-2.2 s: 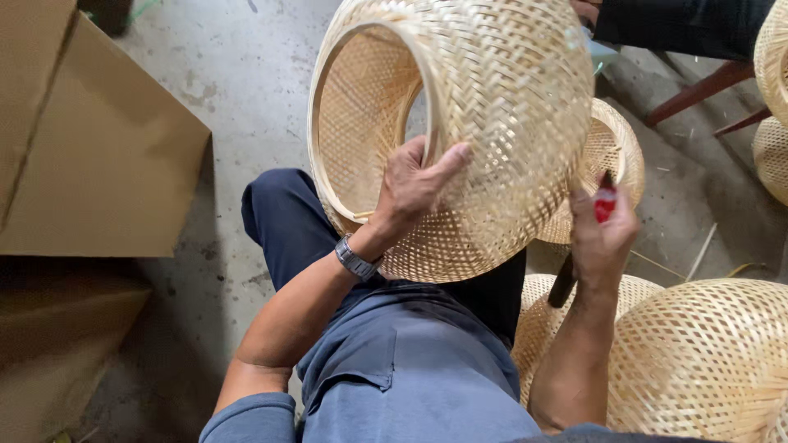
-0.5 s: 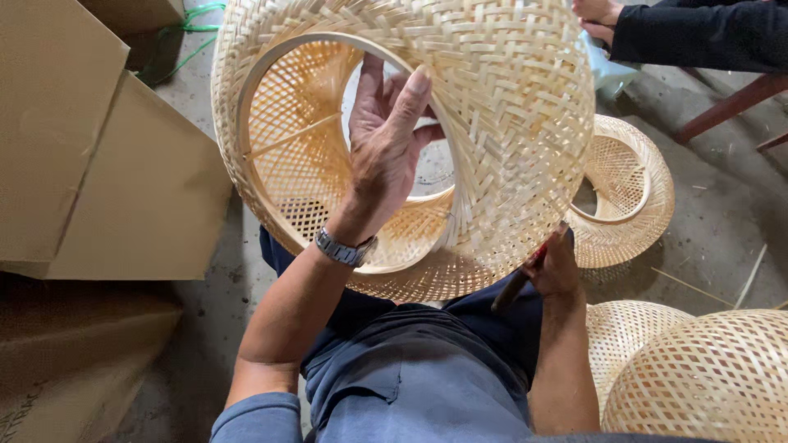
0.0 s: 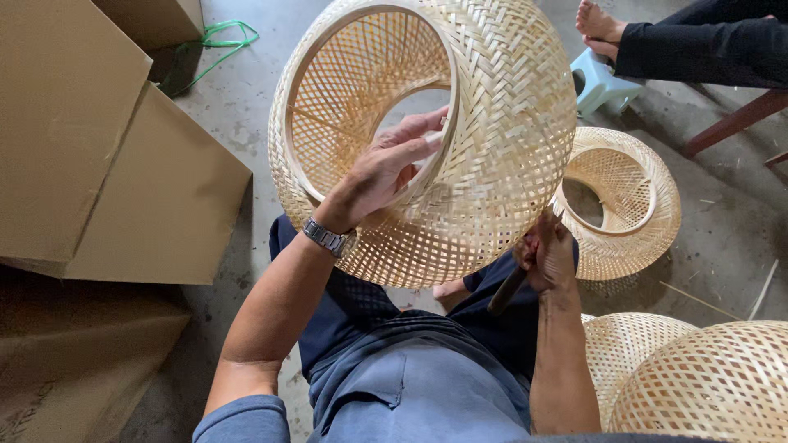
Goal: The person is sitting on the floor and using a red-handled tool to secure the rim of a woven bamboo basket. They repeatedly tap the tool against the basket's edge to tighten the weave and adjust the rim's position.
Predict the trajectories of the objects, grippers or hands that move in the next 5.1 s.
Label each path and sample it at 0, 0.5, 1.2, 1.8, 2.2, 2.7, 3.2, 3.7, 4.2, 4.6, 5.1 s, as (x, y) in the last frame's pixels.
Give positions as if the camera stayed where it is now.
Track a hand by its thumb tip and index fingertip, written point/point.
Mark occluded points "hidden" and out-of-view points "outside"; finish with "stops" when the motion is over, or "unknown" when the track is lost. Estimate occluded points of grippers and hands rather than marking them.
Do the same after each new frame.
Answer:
woven bamboo basket: (424, 133) (430, 131) (446, 158) (451, 157) (445, 153) (444, 154) (445, 156) (447, 157) (454, 159) (455, 158) (446, 156)
long-handled knife with red band: (521, 268) (518, 267) (571, 238) (602, 282) (589, 276) (566, 264) (584, 273) (594, 254) (605, 237) (597, 246) (598, 258)
left hand: (434, 139)/(453, 106) (439, 126)/(453, 120) (472, 147)/(474, 132) (479, 185)/(482, 149) (483, 200)/(482, 165) (492, 205)/(493, 174) (486, 203)/(487, 169) (477, 200)/(479, 169) (476, 201)/(477, 166) (475, 198)/(477, 162) (438, 159)/(480, 145)
right hand: (551, 211)/(540, 238) (554, 210)/(542, 228) (590, 189)/(562, 194) (652, 214)/(616, 216) (580, 214)/(590, 182) (510, 213)/(536, 163) (523, 211)/(530, 175) (525, 218)/(540, 163) (526, 216)/(526, 158) (514, 228)/(515, 164) (507, 224)/(513, 168)

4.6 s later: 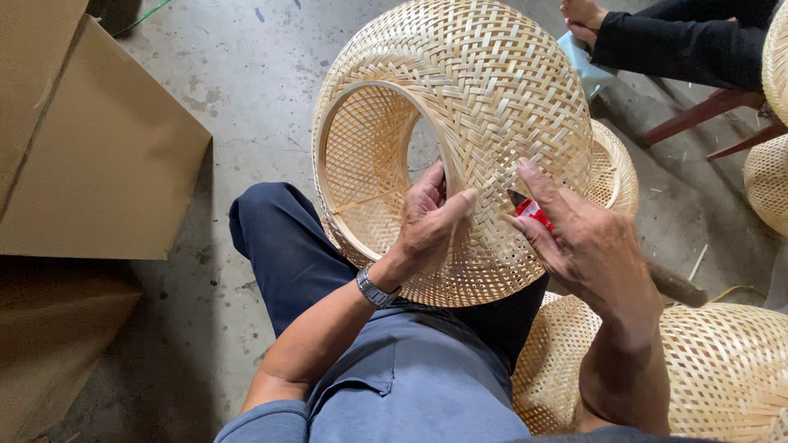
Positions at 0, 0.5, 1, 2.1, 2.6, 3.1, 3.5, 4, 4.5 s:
long-handled knife with red band: (598, 249) (598, 259) (601, 260) (644, 197) (644, 199) (642, 200) (638, 204) (640, 205) (641, 191)
left hand: (471, 194)/(473, 156) (437, 151)/(479, 139) (473, 192)/(474, 139) (482, 211)/(481, 141) stops
right hand: (513, 227)/(520, 162) (506, 223)/(516, 165) (513, 216)/(522, 177) (534, 216)/(542, 197) (533, 218)/(551, 203) (535, 213)/(555, 206) (543, 207)/(550, 206) (538, 202)/(540, 200) (536, 209)/(533, 200)

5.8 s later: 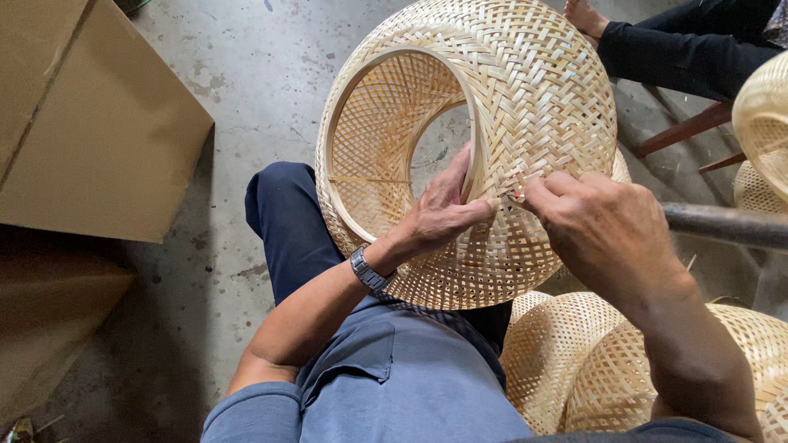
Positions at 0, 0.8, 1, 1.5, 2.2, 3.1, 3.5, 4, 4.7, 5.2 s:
woven bamboo basket: (465, 150) (467, 152) (469, 152) (459, 135) (453, 140) (469, 141) (470, 143) (471, 141) (468, 134) (462, 156)
long-handled knife with red band: (653, 214) (603, 210) (587, 216) (628, 227) (571, 284) (678, 221) (671, 229) (658, 231) (675, 206) (653, 204)
left hand: (493, 206)/(492, 137) (500, 191)/(497, 174) (501, 192)/(500, 172) (479, 165)/(490, 131) (493, 171)/(506, 135) (513, 191)/(519, 138) (513, 198)/(520, 146) (511, 197)/(516, 143) (492, 194)/(512, 138) (461, 205)/(496, 167)
right hand: (552, 205)/(548, 202) (561, 192)/(575, 157) (548, 198)/(555, 164) (588, 188)/(617, 166) (564, 242)/(581, 207) (555, 186)/(569, 135) (544, 201)/(562, 130) (540, 192)/(533, 150) (550, 173)/(538, 150) (537, 216)/(510, 172)

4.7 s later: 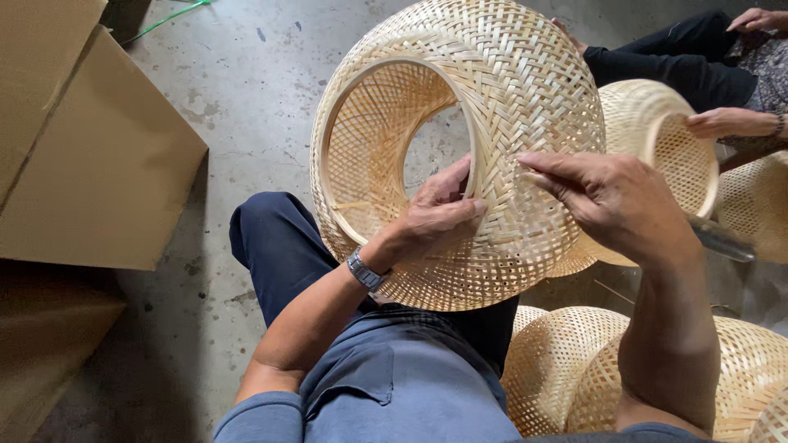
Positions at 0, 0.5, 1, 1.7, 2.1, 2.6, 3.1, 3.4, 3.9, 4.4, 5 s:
woven bamboo basket: (458, 151) (453, 172) (462, 202) (457, 201) (460, 187) (445, 186) (436, 137) (438, 134) (451, 142) (455, 176) (447, 172)
long-handled knife with red band: (653, 214) (633, 212) (626, 216) (618, 206) (621, 190) (670, 142) (543, 276) (555, 273) (557, 270) (575, 255) (544, 298)
left hand: (482, 206)/(499, 154) (454, 218)/(486, 182) (454, 226)/(491, 203) (445, 215)/(475, 198) (442, 193)/(474, 171) (451, 190)/(473, 170) (471, 153)/(477, 97) (481, 146)/(472, 77) (466, 203)/(479, 148) (466, 170)/(479, 132) (449, 136)/(457, 115)
right hand: (536, 186)/(524, 165) (525, 227)/(499, 186) (514, 249)/(484, 202) (509, 235)/(486, 215) (506, 205)/(484, 188) (632, 99)/(647, 109) (565, 227)/(541, 222) (586, 220)/(560, 218) (586, 196)/(558, 205) (587, 190)/(570, 208) (553, 239)/(536, 249)

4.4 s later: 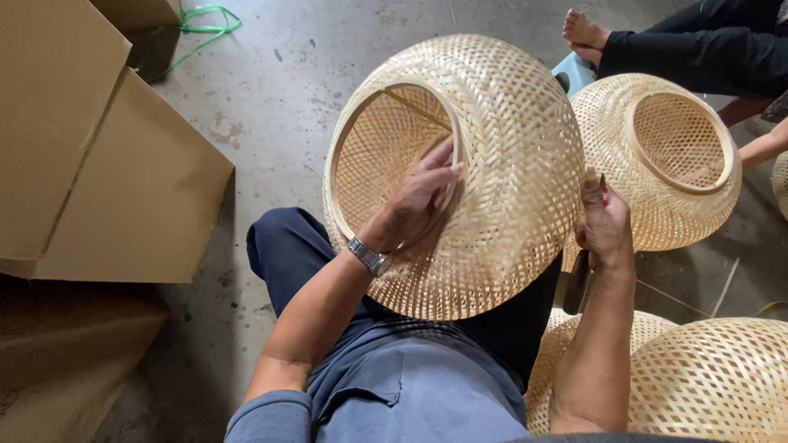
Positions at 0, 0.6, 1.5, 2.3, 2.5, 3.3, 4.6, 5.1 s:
woven bamboo basket: (453, 176) (446, 173) (448, 175) (451, 170) (457, 168) (458, 167) (441, 164) (426, 167)
long-handled knife with red band: (587, 246) (560, 293) (559, 292) (561, 295) (561, 300) (557, 299) (608, 242) (587, 248)
left hand: (460, 170)/(472, 130) (442, 137)/(449, 115) (435, 128)/(446, 139) (426, 136)/(439, 138) (409, 135)/(422, 146) (408, 131)/(424, 131) (389, 133)/(405, 126) (379, 133)/(395, 125)
right hand: (592, 178)/(579, 197) (563, 231)/(548, 241) (548, 235)/(539, 237) (546, 243)/(539, 250) (542, 250)/(543, 247) (536, 253)/(552, 224) (494, 219)/(488, 176) (521, 208)/(520, 174)

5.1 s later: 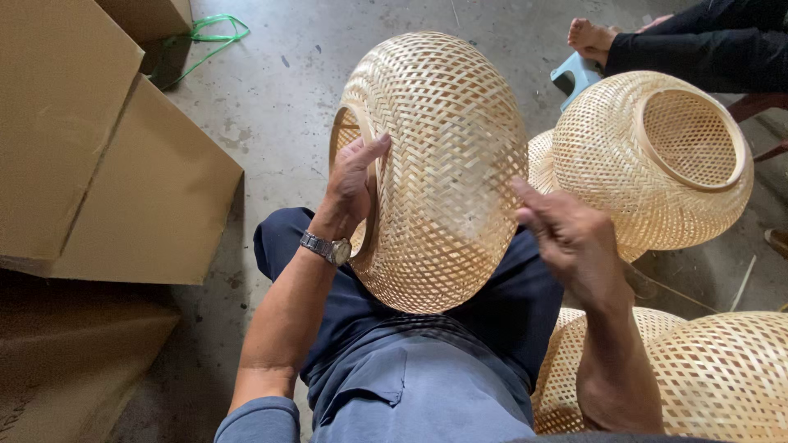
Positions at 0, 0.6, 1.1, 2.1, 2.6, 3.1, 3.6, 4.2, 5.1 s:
woven bamboo basket: (428, 171) (429, 171) (418, 171) (425, 131) (397, 151) (394, 146) (404, 165) (415, 147) (401, 146)
long-handled knife with red band: (591, 252) (593, 239) (544, 256) (533, 268) (520, 274) (528, 269) (625, 229) (585, 235) (608, 267)
left hand: (381, 137)/(397, 129) (385, 138)/(399, 134) (376, 132)/(389, 127) (443, 77)/(445, 35) (445, 101)/(452, 68) (434, 83)/(448, 77) (464, 145)/(466, 108) (439, 199)/(453, 131) (460, 190)/(465, 138)
right hand: (524, 212)/(522, 178) (491, 217)/(484, 176) (556, 191)/(538, 183) (579, 198)/(537, 184) (564, 194)/(521, 180) (567, 201)/(530, 195) (664, 178)/(623, 174) (558, 206)/(552, 147) (505, 237)/(525, 173)

